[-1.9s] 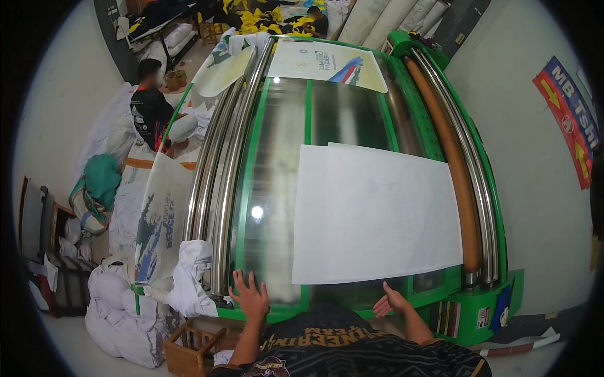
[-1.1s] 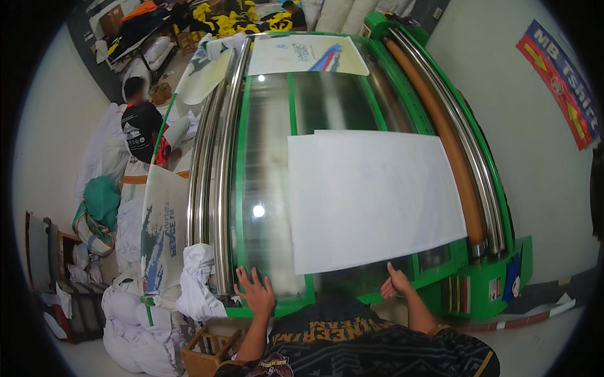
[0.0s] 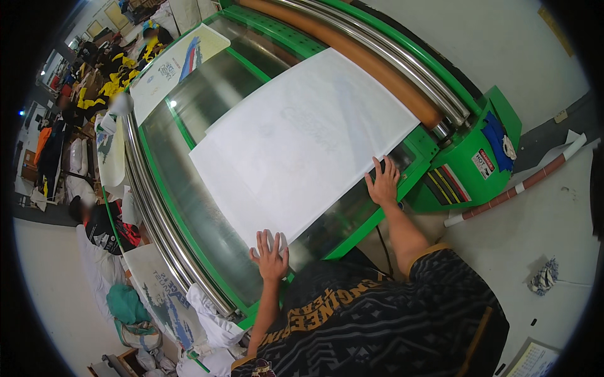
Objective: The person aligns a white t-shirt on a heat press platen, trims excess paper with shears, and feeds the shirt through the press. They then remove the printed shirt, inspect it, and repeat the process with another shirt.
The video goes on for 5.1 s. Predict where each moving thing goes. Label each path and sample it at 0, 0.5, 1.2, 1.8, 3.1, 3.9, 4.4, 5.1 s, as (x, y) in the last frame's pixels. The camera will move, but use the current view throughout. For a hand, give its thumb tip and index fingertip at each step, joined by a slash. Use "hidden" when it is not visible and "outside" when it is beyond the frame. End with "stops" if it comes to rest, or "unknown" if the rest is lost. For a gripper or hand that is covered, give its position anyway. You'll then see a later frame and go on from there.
right hand: (368, 174)/(376, 158) (368, 165)/(376, 150) stops

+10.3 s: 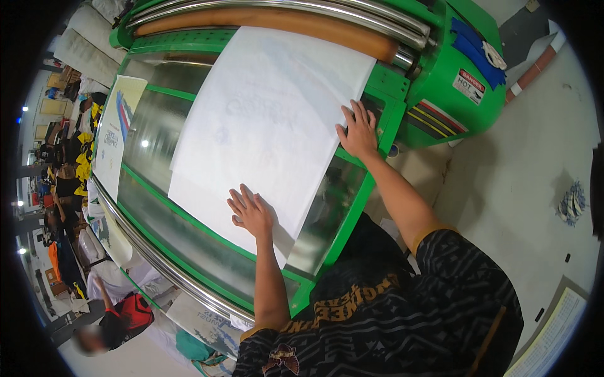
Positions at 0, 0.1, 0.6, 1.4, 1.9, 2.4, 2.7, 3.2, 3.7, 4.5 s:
white shirt panel with transfer paper: (263, 130) (264, 129) (268, 113) (269, 97) (274, 96) (285, 101) (286, 102) (279, 101) (276, 116) (282, 96)
left hand: (255, 195)/(242, 185) (255, 195)/(241, 185) (267, 88)/(253, 78) (258, 56)/(244, 49) (259, 54)/(239, 47) (255, 53)/(239, 45) (254, 51)/(240, 42) (247, 58)/(234, 50) (232, 67)/(224, 59) (253, 63)/(242, 51)
right hand: (339, 125)/(344, 106) (340, 127)/(345, 108) (297, 84)/(302, 65) (282, 87)/(286, 68) (282, 89)/(286, 68) (296, 82)/(301, 67) (312, 82)/(319, 64) (314, 81)/(321, 63) unknown

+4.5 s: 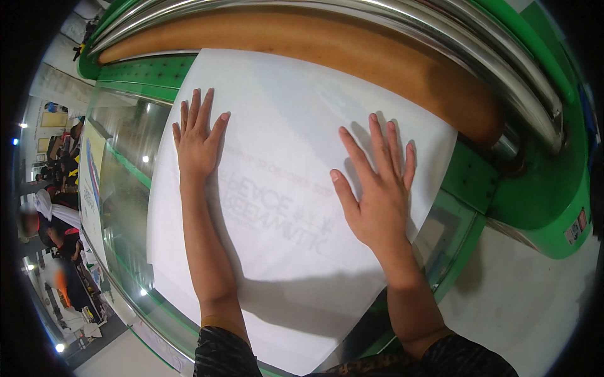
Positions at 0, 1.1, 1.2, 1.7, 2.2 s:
right hand: (336, 173)/(342, 134) (317, 187)/(319, 150) stops

